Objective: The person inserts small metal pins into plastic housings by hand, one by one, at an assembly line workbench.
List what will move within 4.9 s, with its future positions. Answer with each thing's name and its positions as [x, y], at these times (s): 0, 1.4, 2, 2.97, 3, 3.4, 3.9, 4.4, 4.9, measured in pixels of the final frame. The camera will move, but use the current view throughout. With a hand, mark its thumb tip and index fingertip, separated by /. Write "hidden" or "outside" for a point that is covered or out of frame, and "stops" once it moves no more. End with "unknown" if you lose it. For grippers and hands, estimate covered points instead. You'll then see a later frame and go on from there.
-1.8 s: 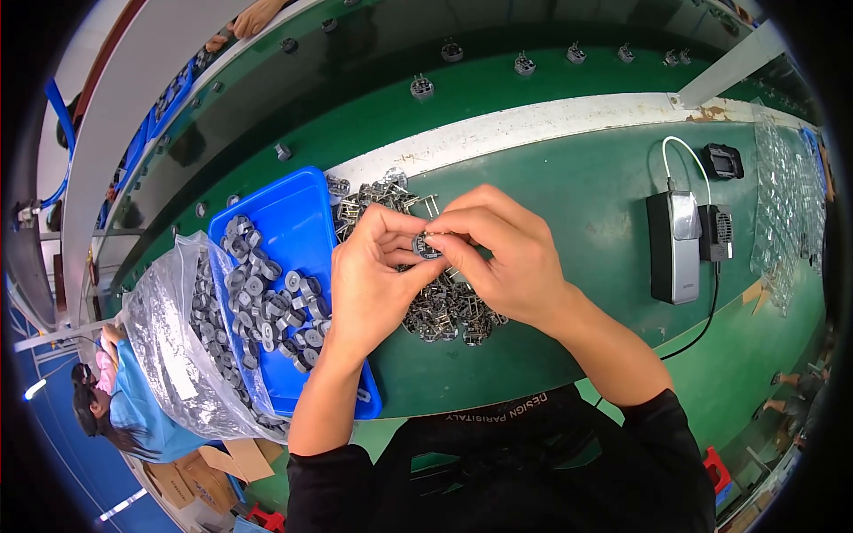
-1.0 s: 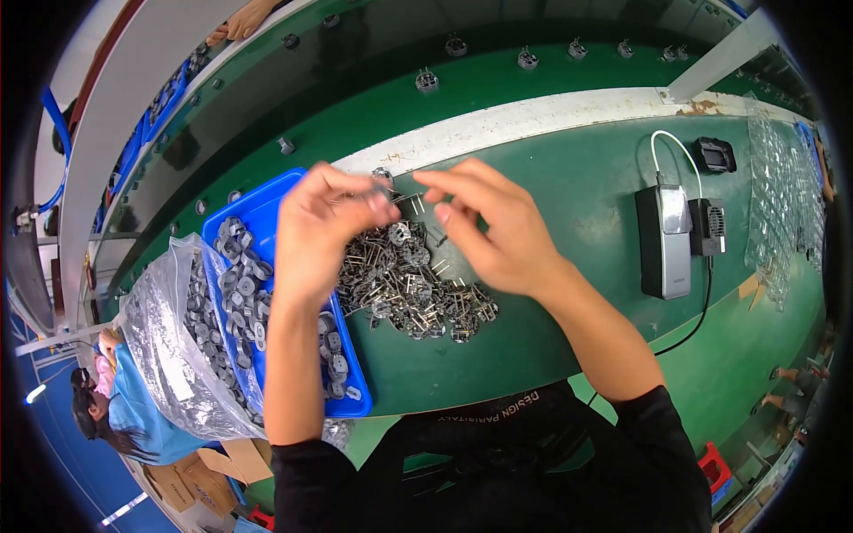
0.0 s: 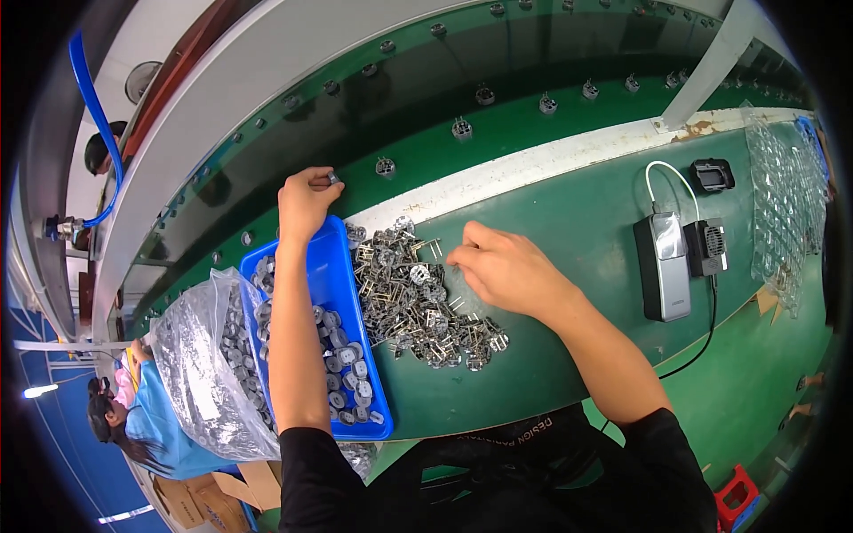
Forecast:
gray plastic housing: [333, 179] [340, 178] [408, 147] stops
gray plastic housing: hidden hidden hidden [434, 269] [434, 269] [432, 260] [424, 245] [368, 174] [368, 174]
left hand: [339, 186]/[327, 172] [343, 168]/[339, 167] [316, 214]/[307, 204] [438, 287]/[434, 252] [439, 287]/[435, 252] [442, 275]/[434, 243] [415, 241]/[414, 221] [340, 167]/[339, 167] [307, 204]/[298, 188]
right hand: [466, 269]/[459, 263] [447, 256]/[427, 246] [459, 245]/[445, 235] [439, 267]/[438, 261] [439, 268]/[438, 261] [446, 256]/[446, 252] [451, 254]/[444, 244] [473, 302]/[475, 296] [479, 259]/[475, 254]

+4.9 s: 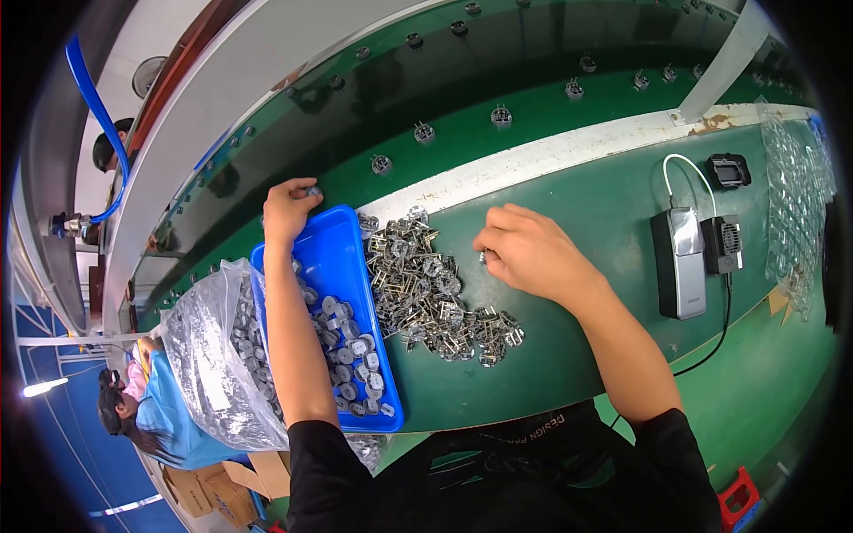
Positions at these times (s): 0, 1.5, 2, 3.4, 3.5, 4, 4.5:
gray plastic housing: [312, 193] [391, 180] [440, 142] stops
gray plastic housing: hidden [288, 207] [288, 207] [420, 259] [434, 265] [448, 277] [367, 160]
left hand: [318, 196]/[308, 180] [383, 178]/[375, 171] [342, 162]/[337, 163] [421, 278]/[415, 238] [438, 285]/[429, 246] [458, 295]/[454, 258] [363, 157]/[358, 154]
right hand: [492, 252]/[489, 247] [475, 255]/[461, 248] [467, 279]/[469, 272] [479, 273]/[480, 261] [472, 270]/[476, 258] [467, 273]/[464, 263] [497, 244]/[472, 233]

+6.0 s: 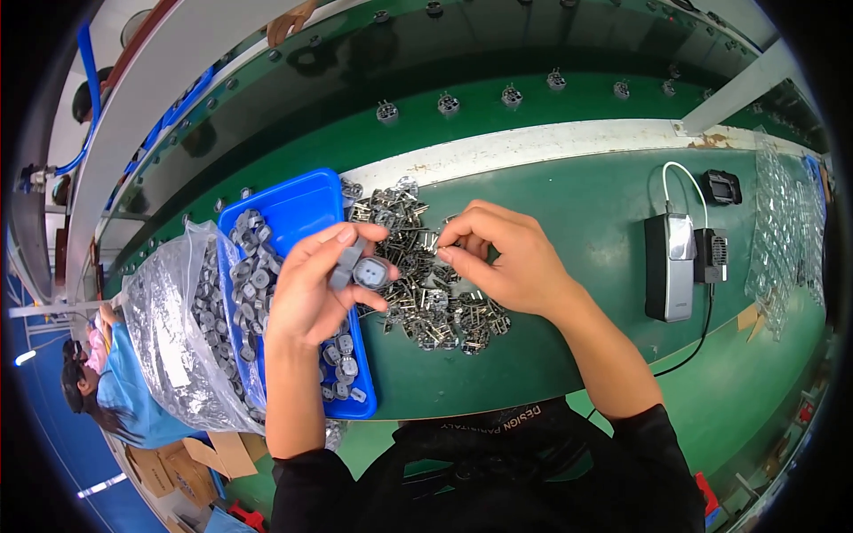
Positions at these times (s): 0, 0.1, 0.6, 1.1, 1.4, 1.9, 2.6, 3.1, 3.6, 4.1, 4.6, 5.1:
gray plastic housing: [371, 273] [390, 263] [420, 286] [431, 305] [438, 300] [444, 232] [405, 119] stops
gray plastic housing: [350, 256] [367, 249] hidden hidden hidden [387, 299] [347, 242] [382, 247] [422, 264] [433, 289] stops
gray plastic housing: [340, 277] [362, 269] hidden hidden hidden hidden [346, 249] [368, 266] [395, 282] [413, 302] stops
left hand: [343, 226]/[379, 227] [366, 228]/[404, 221] [435, 291]/[432, 258] [428, 321]/[426, 299] [434, 313]/[429, 289] [425, 290]/[420, 278] [358, 241]/[373, 211] [396, 270]/[404, 225] [448, 289]/[429, 250] [448, 318]/[461, 281] stops
right hand: [449, 253]/[450, 244] [448, 248]/[453, 238] [439, 280]/[439, 269] [437, 311]/[432, 302] [446, 296]/[440, 285] [454, 239]/[446, 222] [440, 166]/[452, 152] [498, 254]/[486, 237] [455, 272]/[450, 255] [456, 291]/[449, 277] [456, 298]/[451, 283] [457, 301]/[452, 290]

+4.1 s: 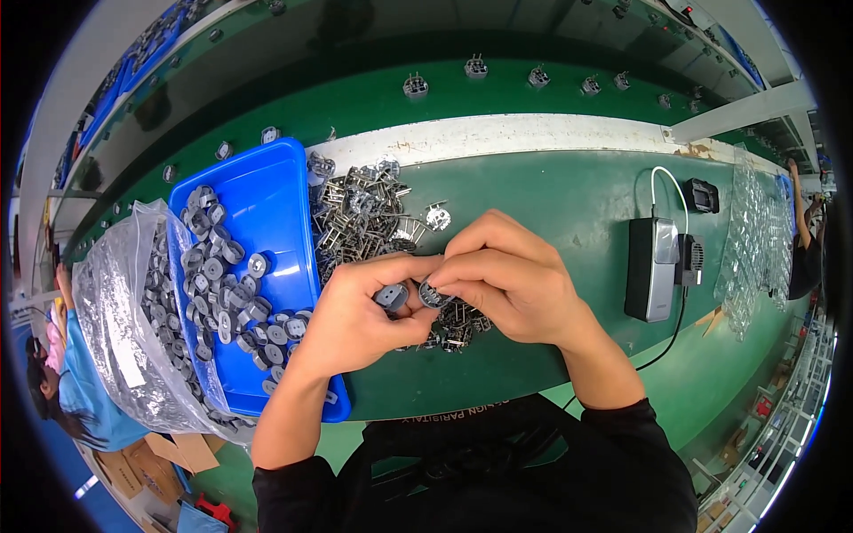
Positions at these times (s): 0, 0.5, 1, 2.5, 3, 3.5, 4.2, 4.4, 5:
gray plastic housing: [433, 293] [436, 298] [433, 296] [455, 76] stops
gray plastic housing: [391, 297] [391, 299] [392, 299] [372, 179] [441, 237] [468, 253] [463, 257] [418, 137] [397, 67]
left hand: [429, 315]/[445, 274] [434, 321]/[449, 270] [433, 321]/[449, 276] [324, 176]/[359, 144] [386, 247]/[402, 200] [427, 283]/[418, 229] [420, 276]/[419, 241] [377, 142]/[377, 121] [370, 82]/[373, 66]
right hand: [443, 288]/[438, 274] [441, 295]/[440, 281] [441, 298]/[440, 287] [459, 227]/[445, 212] [446, 275]/[449, 252] [454, 247]/[464, 233] [452, 259]/[452, 252] [461, 245]/[450, 230] [465, 232]/[458, 227]

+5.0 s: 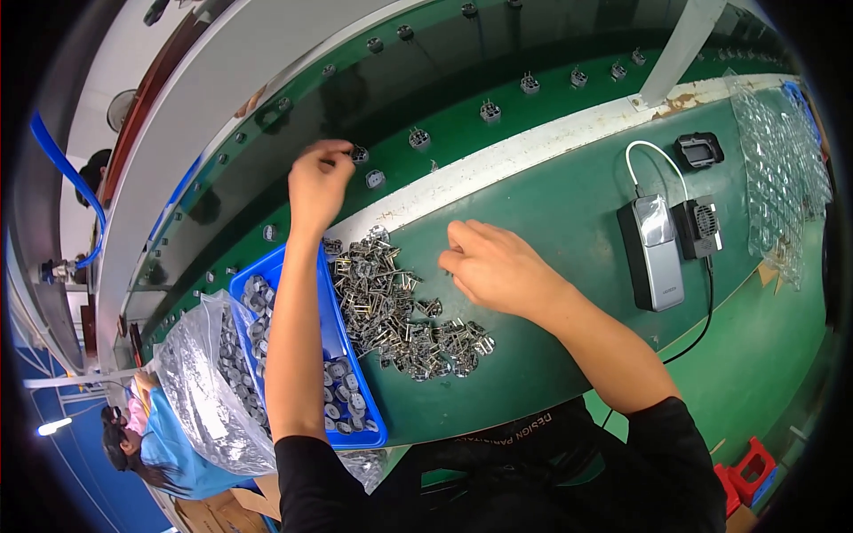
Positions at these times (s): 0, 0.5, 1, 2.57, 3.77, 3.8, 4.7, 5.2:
gray plastic housing: [359, 155] [428, 117] stops
gray plastic housing: [375, 179] [378, 175] [399, 285] [335, 206] [362, 189] stops
gray plastic housing: [288, 226] [288, 226] [288, 226] [288, 226] [368, 233] [365, 243] [379, 306] [381, 307]
left hand: [353, 167]/[353, 151] [377, 182]/[376, 163] [416, 307]/[401, 261] [338, 207]/[336, 196] [385, 238]/[379, 209] [384, 250]/[374, 221] [427, 310]/[417, 266] [423, 308]/[414, 268]
right hand: [462, 271]/[454, 269] [460, 259]/[460, 253] [437, 276]/[439, 267] [437, 305]/[426, 293] [459, 255]/[441, 251] [461, 255]/[443, 252] [434, 293]/[427, 285] [433, 295]/[422, 285]

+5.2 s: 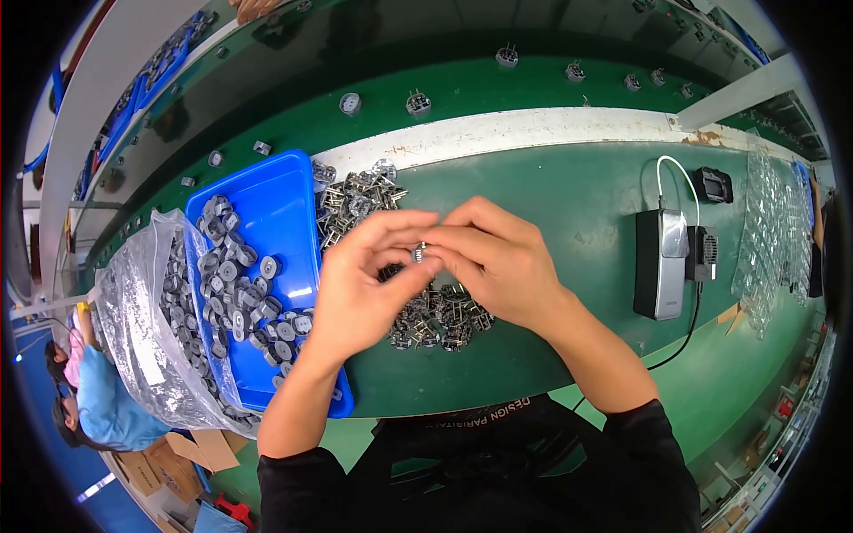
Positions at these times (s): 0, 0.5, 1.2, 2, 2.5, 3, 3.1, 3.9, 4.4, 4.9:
gray plastic housing: [420, 252] [326, 85] [359, 76] [446, 61] stops
gray plastic housing: [349, 103] [349, 103] [400, 95] [468, 220] [476, 221] [461, 169] [411, 118] [430, 98] stops
gray plastic housing: [263, 147] [263, 147] [263, 147] [263, 147] [263, 147] [263, 147] [277, 139] [341, 111] [394, 191] [413, 249]
left hand: [425, 264]/[426, 215] [318, 85]/[317, 71] [363, 108]/[389, 91] [443, 244]/[433, 208] [442, 242]/[432, 212] [407, 176]/[410, 155] [386, 126]/[384, 114] [345, 118]/[334, 101] [389, 210]/[393, 167] [418, 270]/[426, 224]
right hand: [439, 250]/[433, 236] [418, 233]/[409, 221] [450, 228]/[457, 221] [447, 221]/[452, 214] [448, 221]/[456, 212] [455, 207]/[447, 182] [446, 207]/[434, 182] [447, 207]/[441, 197] [487, 228]/[476, 221] [456, 217]/[443, 198]

